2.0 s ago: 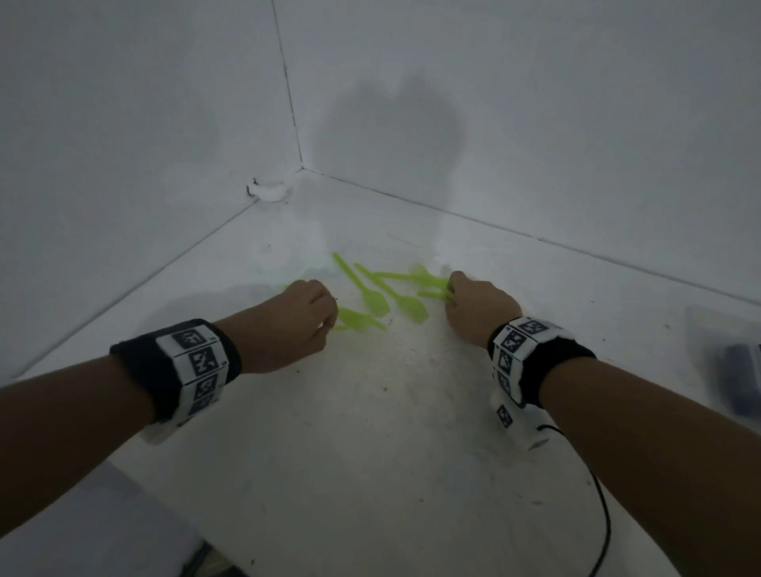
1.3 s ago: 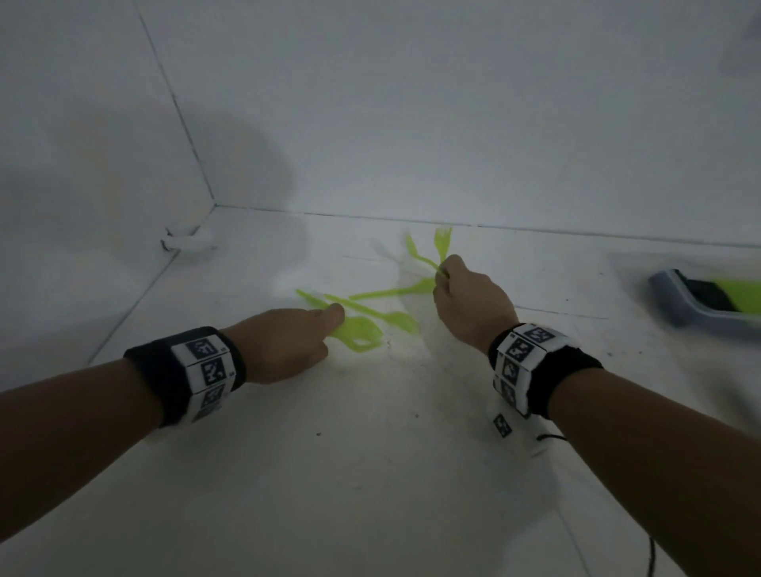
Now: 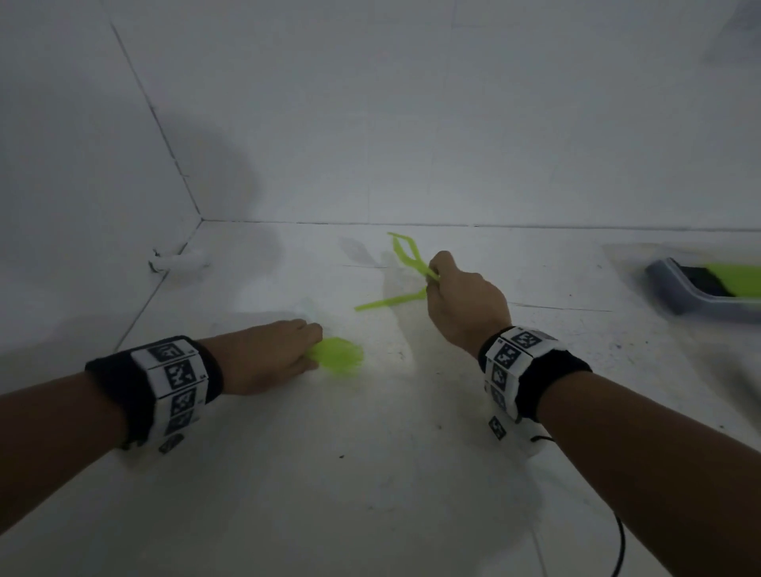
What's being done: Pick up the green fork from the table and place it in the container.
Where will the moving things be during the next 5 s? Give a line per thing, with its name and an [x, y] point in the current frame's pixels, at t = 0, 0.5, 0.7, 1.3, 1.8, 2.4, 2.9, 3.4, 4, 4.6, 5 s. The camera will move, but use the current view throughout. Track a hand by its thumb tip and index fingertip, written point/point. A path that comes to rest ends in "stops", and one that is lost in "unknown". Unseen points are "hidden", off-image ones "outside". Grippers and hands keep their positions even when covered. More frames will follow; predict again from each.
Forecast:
bunch of green plastic forks: [357, 339] [443, 289] [457, 299] [531, 295] [628, 313] [651, 329] [664, 334] [656, 340] [660, 332] [619, 333] [593, 335]
left hand: [317, 360]/[306, 356] [419, 300]/[406, 284] [417, 302]/[407, 297] [545, 306]/[538, 303] [639, 322]/[648, 326] [678, 339]/[662, 341] [680, 345]/[674, 359] [661, 344]/[652, 350] [650, 349]/[648, 353] [579, 353]/[590, 336] [580, 351]/[601, 356]
right hand: [433, 277]/[438, 278] [522, 320]/[517, 305] [562, 328]/[549, 303] [582, 298]/[561, 321] [650, 319]/[623, 323] [695, 319]/[696, 325] [680, 320]/[678, 323] [680, 327]/[675, 336] [669, 324]/[667, 337] [627, 317]/[621, 331] [600, 316]/[591, 326]

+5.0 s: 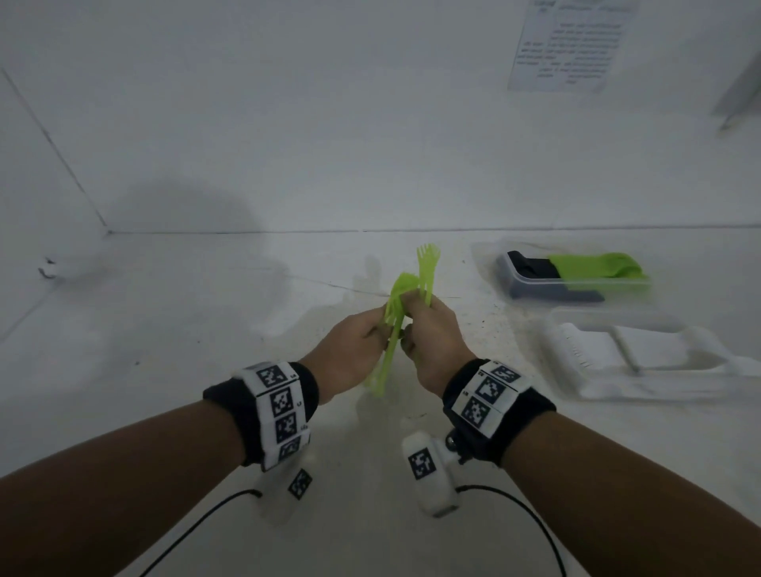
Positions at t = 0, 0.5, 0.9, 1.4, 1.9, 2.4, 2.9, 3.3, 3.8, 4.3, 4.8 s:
bunch of green plastic forks: [400, 309] [376, 295] [349, 295] [341, 292] [329, 294] [341, 293] [347, 308] [340, 303] [413, 308] [583, 279] [630, 259]
left hand: [386, 323]/[407, 327] [367, 286]/[377, 289] [347, 286]/[350, 285] [350, 254]/[347, 272] [336, 269]/[336, 269] [343, 281]/[348, 270] [360, 290]/[347, 247] [349, 314]/[338, 262] [386, 309]/[401, 308] [563, 274]/[570, 264] [615, 260]/[601, 260]
right hand: [409, 294]/[398, 302] [375, 279]/[360, 288] [371, 280]/[361, 284] [352, 292]/[332, 286] [382, 276]/[365, 282] [369, 275]/[347, 262] [357, 262]/[349, 288] [362, 290]/[367, 265] [433, 314]/[436, 308] [607, 287]/[600, 283] [665, 258]/[648, 256]

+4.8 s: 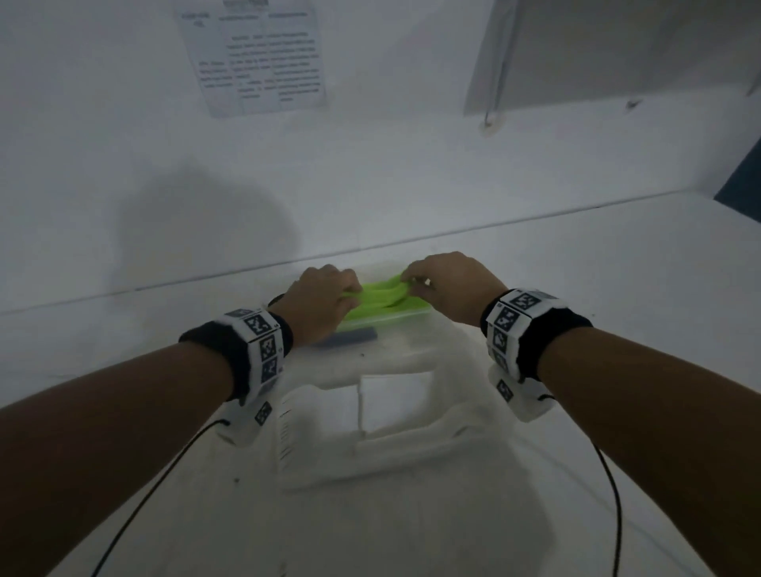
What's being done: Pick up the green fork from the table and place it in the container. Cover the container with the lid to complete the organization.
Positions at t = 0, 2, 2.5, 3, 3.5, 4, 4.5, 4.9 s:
bunch of green plastic forks: [380, 293] [375, 310] hidden hidden hidden hidden hidden hidden
clear container of white cutlery: [383, 416] [374, 419] [205, 440] [26, 465] [14, 442] [65, 369] [20, 384] [20, 384]
clear plastic lid: hidden [379, 429] [227, 449] [75, 471] [76, 467] [76, 467] [76, 467] [43, 477]
left hand: [359, 299]/[356, 296] [267, 401]/[268, 416] unknown
right hand: [412, 287]/[403, 284] [481, 364]/[480, 369] [320, 397]/[326, 389] [158, 415]/[187, 413] [146, 371]/[157, 387] [153, 321]/[177, 335] [149, 384]/[165, 381] [84, 434]/[113, 458]

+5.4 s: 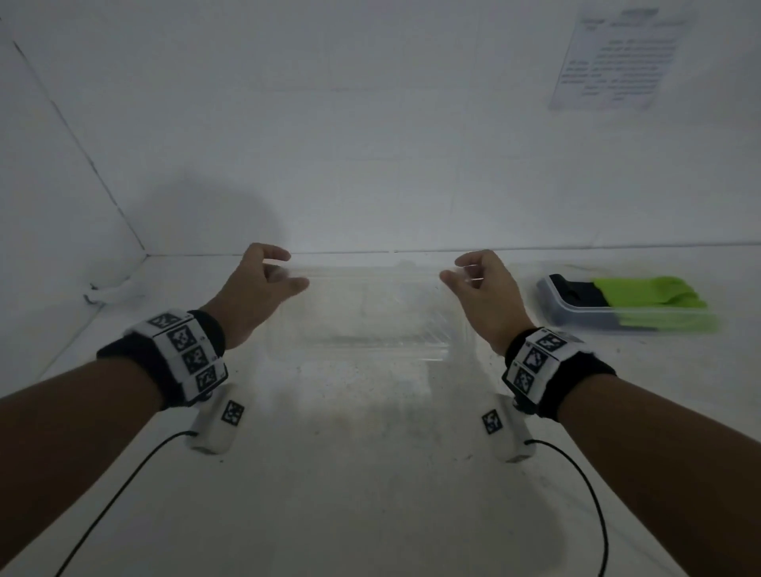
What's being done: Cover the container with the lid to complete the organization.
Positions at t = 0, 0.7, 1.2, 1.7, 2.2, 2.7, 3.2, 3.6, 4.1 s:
clear plastic lid: [373, 313] [382, 295] [386, 297] [387, 297] [364, 293] [358, 292] [372, 294] stops
left hand: [306, 276]/[289, 261] [349, 279]/[315, 265] [352, 282]/[319, 265] [354, 281]/[316, 267] [314, 273]/[278, 277] [307, 274]/[271, 282] [348, 269]/[325, 251] [532, 291]/[507, 266] [556, 317]/[533, 307]
right hand: [447, 269]/[460, 262] [435, 261]/[440, 265] [447, 266]/[446, 271] [444, 266]/[453, 276] [429, 271]/[443, 283] [421, 272]/[436, 285] [448, 270]/[465, 265] [609, 276]/[629, 275] [723, 297]/[728, 299]

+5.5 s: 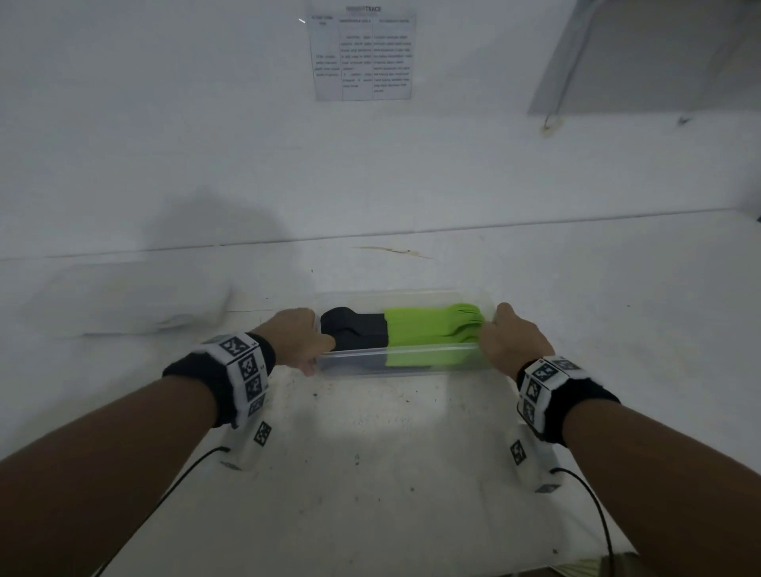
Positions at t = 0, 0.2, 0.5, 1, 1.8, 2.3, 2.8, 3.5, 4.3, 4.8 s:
clear container of black and green cutlery: [401, 334] [403, 331] [394, 278] [390, 283] [390, 283] [390, 283] [390, 283] [390, 283] [392, 292] [389, 290]
clear ribbed plastic lid: [401, 352] [404, 351] [404, 338] [404, 338] [398, 286] [387, 263] [390, 267] [391, 268] [391, 277] [389, 276]
left hand: [326, 340]/[317, 348] [321, 339]/[310, 343] [319, 276]/[313, 286] [362, 330]/[338, 310] [335, 244]/[322, 246] [334, 252]/[314, 240] [349, 256]/[328, 253] [360, 252]/[330, 248] [335, 245]/[326, 257] [335, 248]/[319, 260]
right hand: [489, 326]/[498, 329] [496, 311]/[503, 324] [481, 272]/[477, 277] [476, 282]/[482, 283] [459, 264]/[479, 245] [445, 243]/[468, 237] [447, 247]/[458, 244] [448, 242]/[447, 242] [447, 250]/[451, 251] [447, 248]/[451, 247]

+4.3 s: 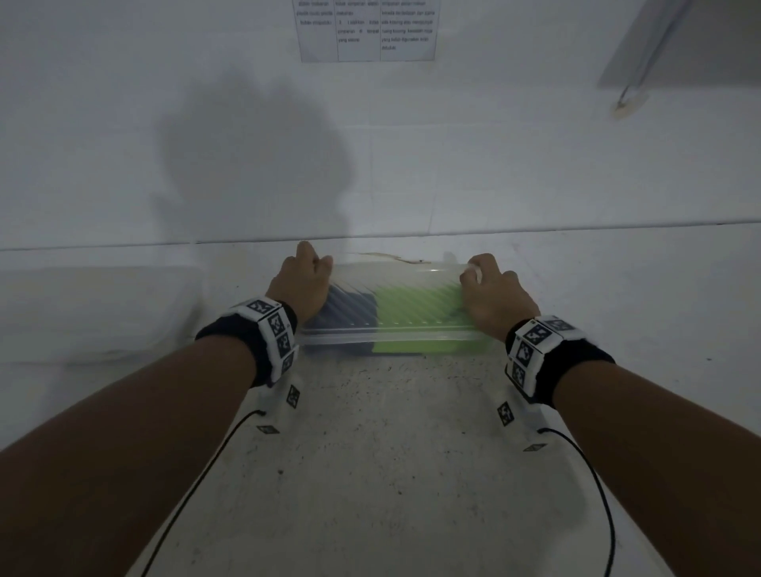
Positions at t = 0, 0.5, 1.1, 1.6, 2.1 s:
clear container of black and green cutlery: [395, 319] [392, 316] [359, 364] [164, 459] [11, 469]
clear ribbed plastic lid: [395, 301] [392, 300] [357, 348] [154, 441] outside
left hand: [326, 257]/[314, 271] [325, 261]/[307, 272] [282, 322]/[255, 327] [42, 427]/[29, 427] outside
right hand: [469, 271]/[474, 268] [469, 269]/[474, 264] [441, 318]/[454, 314] [254, 389]/[299, 379] [110, 405]/[164, 392]

